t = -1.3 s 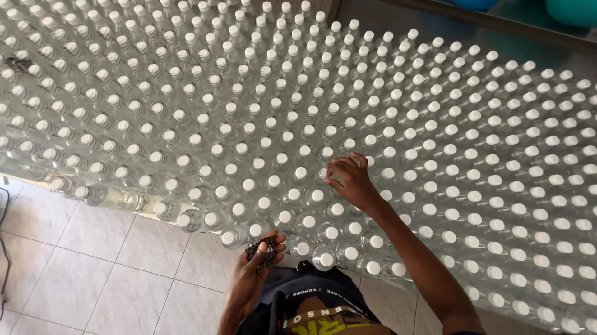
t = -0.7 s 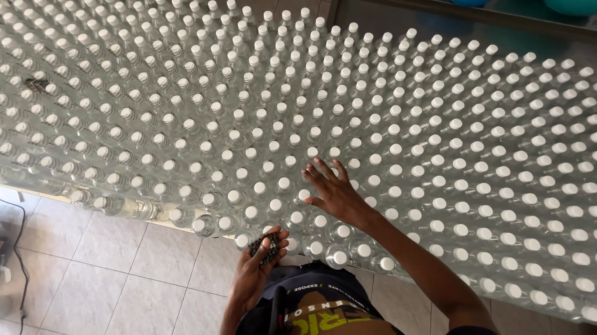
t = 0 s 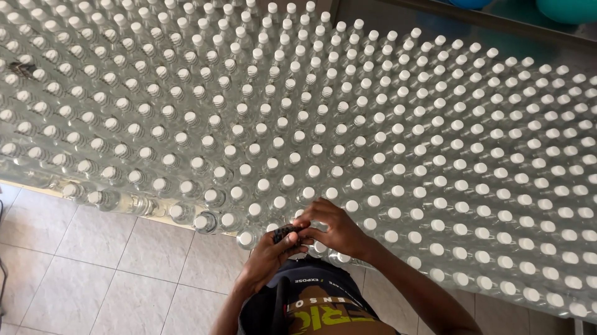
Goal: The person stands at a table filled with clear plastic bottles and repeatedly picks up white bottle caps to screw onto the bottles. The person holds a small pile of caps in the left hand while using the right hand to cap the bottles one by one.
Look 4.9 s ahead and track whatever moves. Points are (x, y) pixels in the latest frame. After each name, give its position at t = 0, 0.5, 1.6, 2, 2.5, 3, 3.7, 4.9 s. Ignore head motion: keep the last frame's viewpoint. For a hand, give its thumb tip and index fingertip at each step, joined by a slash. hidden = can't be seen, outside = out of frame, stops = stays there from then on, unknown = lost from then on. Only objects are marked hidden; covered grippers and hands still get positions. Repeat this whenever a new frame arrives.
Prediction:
bunch of black patterned cap seals: (285, 234) (278, 233) (267, 238) (269, 236) (272, 239) (257, 239) (257, 242) (244, 247)
clear printed cap seal: hidden hidden hidden hidden (285, 228) (278, 168) (288, 172) (257, 177)
left hand: (295, 233)/(308, 226) (286, 231)/(297, 222) (273, 232)/(284, 222) (276, 232)/(288, 222) (282, 236)/(295, 232) (260, 231)/(274, 221) (259, 234)/(273, 224) (246, 238)/(261, 226)
right hand: (299, 235)/(295, 223) (307, 193)/(303, 182) (317, 176)/(319, 173) (297, 216)/(297, 203) (286, 232)/(284, 220) (284, 175)/(277, 165) (290, 187)/(282, 167) (260, 180)/(251, 170)

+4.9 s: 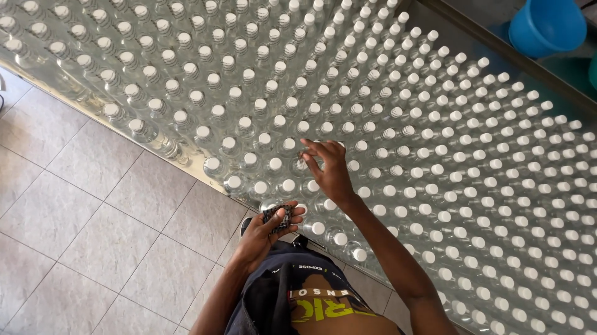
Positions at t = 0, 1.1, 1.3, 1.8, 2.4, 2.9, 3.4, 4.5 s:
bunch of black patterned cap seals: (277, 218) (271, 213) (270, 214) (271, 214) (267, 214) (253, 218) (180, 199) (150, 207)
left hand: (283, 210)/(296, 203) (276, 205)/(289, 198) (275, 205)/(288, 198) (274, 205)/(288, 198) (267, 203)/(285, 199) (259, 212)/(275, 213) (168, 186)/(193, 176) (137, 192)/(163, 182)
right hand: (306, 158)/(302, 146) (312, 160)/(308, 156) (315, 159)/(311, 156) (301, 172)/(308, 168) (296, 190)/(300, 177) (271, 210)/(269, 200) (273, 153)/(270, 138) (270, 170)/(270, 156)

